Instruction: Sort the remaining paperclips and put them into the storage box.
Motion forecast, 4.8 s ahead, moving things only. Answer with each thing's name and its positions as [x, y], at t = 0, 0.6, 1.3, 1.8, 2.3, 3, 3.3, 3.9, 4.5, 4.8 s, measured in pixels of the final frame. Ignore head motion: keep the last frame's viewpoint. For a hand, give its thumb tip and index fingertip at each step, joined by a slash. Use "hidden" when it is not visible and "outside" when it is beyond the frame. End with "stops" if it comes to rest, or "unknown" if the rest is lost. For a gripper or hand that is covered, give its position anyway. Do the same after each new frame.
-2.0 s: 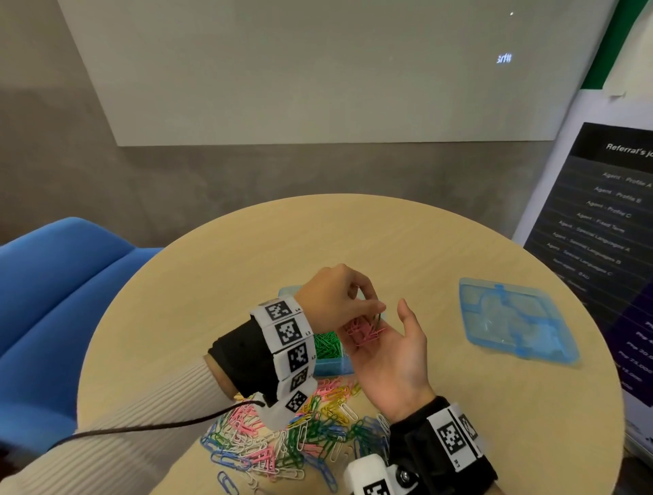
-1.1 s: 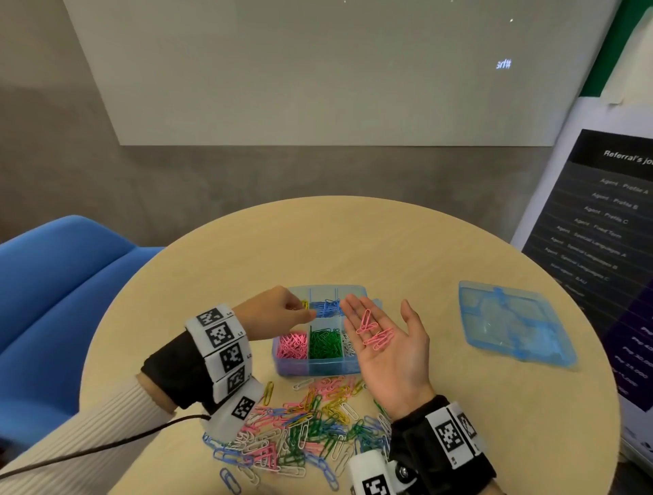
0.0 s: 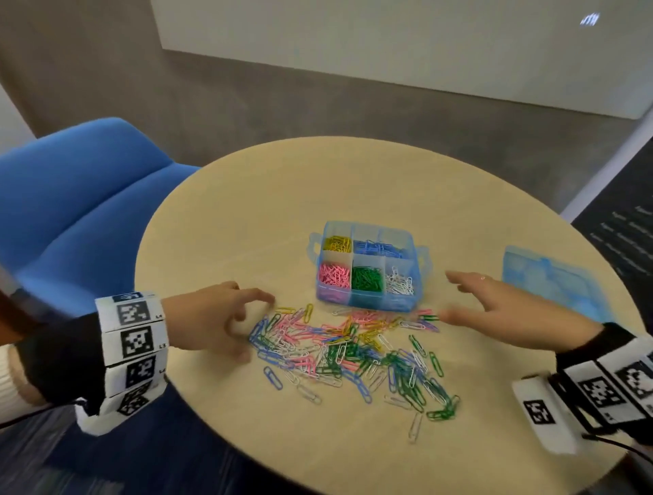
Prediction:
blue compartment storage box: [368, 266] [368, 266] [368, 266] [368, 266] [368, 266] [368, 266] [368, 266] [369, 273] [375, 305] [375, 305]
pile of mixed colored paperclips: [349, 354] [349, 354] [378, 364] [379, 361] [381, 363] [397, 405] stops
handful of green, yellow and white paperclips: hidden hidden hidden hidden hidden [387, 295] [359, 320] [284, 289] [334, 324] [364, 359]
blue paperclip: hidden hidden hidden hidden hidden hidden hidden [297, 277] [348, 315] [384, 351]
left hand: [253, 357]/[280, 300] [301, 352]/[306, 323] [340, 385]/[312, 383] [346, 377]/[360, 352] [386, 371]/[393, 326] [342, 281]/[365, 304] [367, 292]/[396, 294] [285, 261]/[316, 248] [336, 296]/[372, 291] [368, 321]/[408, 325]
right hand: [432, 317]/[440, 274] [454, 405]/[449, 354] [407, 405]/[436, 394] [399, 383]/[397, 354] [371, 362]/[358, 305] [374, 305]/[374, 295] [362, 326]/[346, 295] [402, 307]/[370, 293] [408, 352]/[388, 329] [399, 359]/[393, 353]

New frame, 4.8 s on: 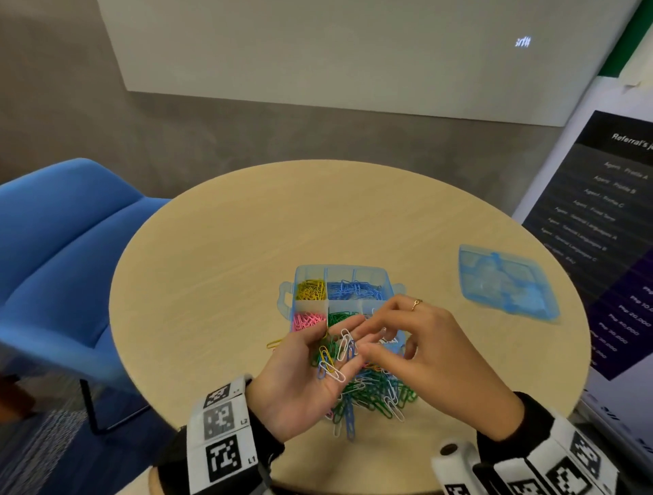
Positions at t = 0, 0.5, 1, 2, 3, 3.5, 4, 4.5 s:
handful of green, yellow and white paperclips: [333, 356] [333, 361] [318, 349] [332, 362] [319, 345] [312, 353] [313, 359] [320, 356]
blue paperclip: [350, 347] [358, 327] hidden hidden hidden hidden hidden hidden
white paperclip: hidden [331, 378] [322, 365] [320, 365] [314, 354] [309, 361] [314, 357] [376, 284]
left hand: [333, 321]/[369, 321] [333, 326]/[373, 324] [322, 317]/[353, 310] [340, 332]/[365, 328] [329, 324]/[368, 318] [328, 327]/[337, 324] [335, 337]/[331, 329] [329, 329]/[367, 324]
right hand: [359, 348]/[354, 345] [362, 322]/[369, 329] [328, 351]/[326, 350] [329, 325]/[330, 334] [322, 339]/[333, 340] [313, 346]/[317, 343] [311, 353]/[312, 354] [381, 283]/[373, 288]

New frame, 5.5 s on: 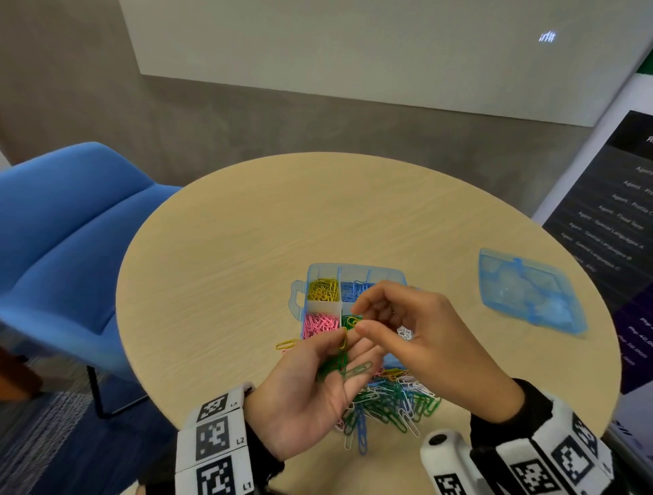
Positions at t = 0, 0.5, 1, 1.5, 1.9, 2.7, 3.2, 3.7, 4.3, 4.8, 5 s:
pile of mixed colored paperclips: [384, 401] [384, 401] [384, 401] [384, 401] [384, 401] [362, 397] [348, 395] [350, 395] [361, 403] stops
handful of green, yellow and white paperclips: [339, 364] [341, 362] [310, 334] [315, 300] hidden hidden hidden hidden hidden hidden hidden
handful of pink, green and blue paperclips: hidden hidden hidden hidden hidden hidden hidden hidden [375, 336] [352, 339] [349, 350]
left hand: [357, 332]/[388, 329] [361, 329]/[389, 341] [296, 291]/[344, 302] [313, 273]/[344, 269] [368, 273]/[390, 273] [315, 348]/[328, 357] [320, 341]/[318, 363] [325, 341]/[320, 359] [334, 288]/[341, 321] [364, 316]/[386, 314] [363, 322]/[387, 323]
right hand: [357, 327]/[352, 319] [352, 340]/[345, 328] [320, 271]/[318, 255] [370, 299]/[363, 302] [413, 333]/[407, 339] [401, 380]/[383, 355] [376, 386]/[371, 371] [378, 375]/[379, 375] [376, 348]/[372, 341] [372, 341]/[355, 327] [366, 355]/[354, 343]

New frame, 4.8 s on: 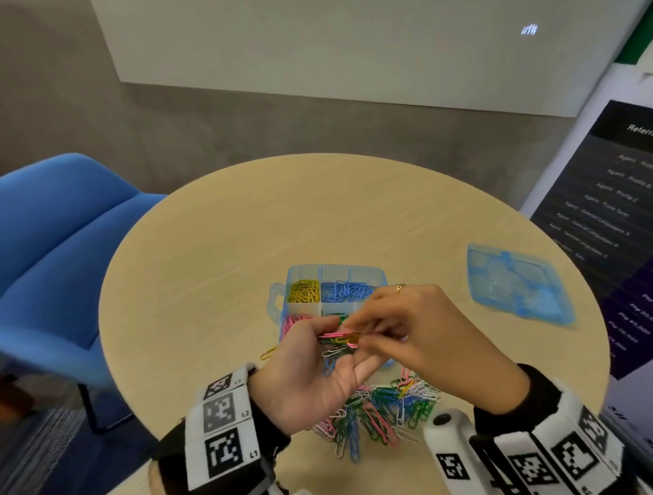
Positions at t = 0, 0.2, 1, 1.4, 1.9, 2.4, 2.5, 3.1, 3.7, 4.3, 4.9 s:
handful of pink, green and blue paperclips: [339, 344] [336, 356] [283, 337] [271, 334] [276, 332] [275, 332] [274, 330] [265, 324] [270, 327] [235, 306] [273, 326]
left hand: [351, 319]/[371, 317] [349, 326]/[373, 326] [291, 305]/[332, 302] [287, 304]/[283, 306] [277, 303]/[319, 301] [275, 293]/[312, 296] [272, 291]/[304, 296] [270, 289]/[291, 302] [278, 293]/[285, 294] [216, 266]/[275, 267] [264, 279]/[315, 294]
right hand: [359, 344]/[341, 332] [353, 359]/[340, 348] [310, 276]/[305, 273] [282, 335]/[275, 330] [293, 263]/[291, 262] [290, 318]/[288, 317] [288, 318]/[287, 315] [284, 305]/[281, 298] [280, 308]/[287, 313] [286, 293]/[282, 282] [289, 305]/[286, 304]

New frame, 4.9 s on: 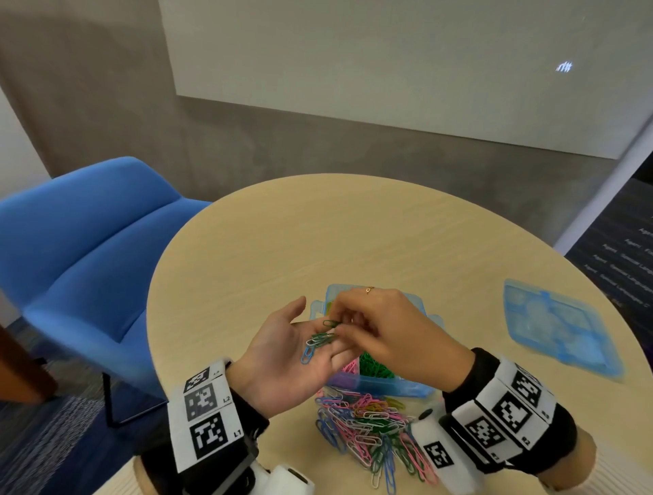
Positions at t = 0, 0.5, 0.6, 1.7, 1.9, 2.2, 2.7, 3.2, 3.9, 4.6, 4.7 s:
handful of pink, green and blue paperclips: [317, 344] [325, 354] [325, 355] [323, 360] [333, 364] [329, 366] [320, 357] [324, 364] hidden hidden hidden
left hand: [312, 297]/[361, 317] [326, 305]/[373, 329] [327, 306]/[373, 328] [322, 312]/[364, 326] [331, 316]/[378, 340] [329, 320]/[368, 336] [321, 319]/[364, 332] [325, 313]/[364, 330] [366, 225]/[395, 247] [353, 385]/[354, 381] [341, 424]/[344, 407]
right hand: [336, 325]/[333, 325] [337, 341]/[336, 340] [340, 335]/[338, 336] [337, 345]/[330, 345] [346, 339]/[345, 344] [338, 367]/[333, 356] [377, 323]/[373, 323] [340, 350]/[340, 355] [429, 347]/[426, 343] [464, 445]/[451, 419] [449, 458]/[431, 421]

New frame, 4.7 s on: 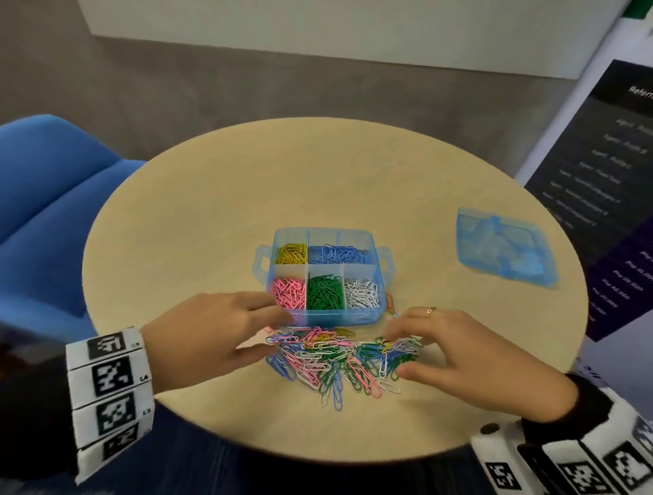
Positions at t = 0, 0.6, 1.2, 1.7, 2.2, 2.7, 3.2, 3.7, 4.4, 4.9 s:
handful of pink, yellow, blue and white paperclips: hidden hidden [326, 327] [339, 283] [296, 305] [293, 304] [298, 303] [286, 300] [293, 306] [290, 305]
left hand: [283, 353]/[290, 340] [310, 352]/[321, 316] [304, 334]/[310, 310] [287, 267]/[313, 301] [299, 274]/[334, 266] [297, 272]/[335, 272] [295, 266]/[343, 278] [292, 261]/[334, 274] [287, 261]/[342, 286] [280, 257]/[327, 268]
right hand: [388, 370]/[375, 342] [321, 393]/[314, 318] [319, 330]/[313, 317] [312, 297]/[314, 291] [318, 272]/[311, 246] [340, 314]/[329, 302] [334, 259]/[332, 260] [299, 273]/[291, 276] [295, 251]/[286, 251] [299, 285]/[300, 283]

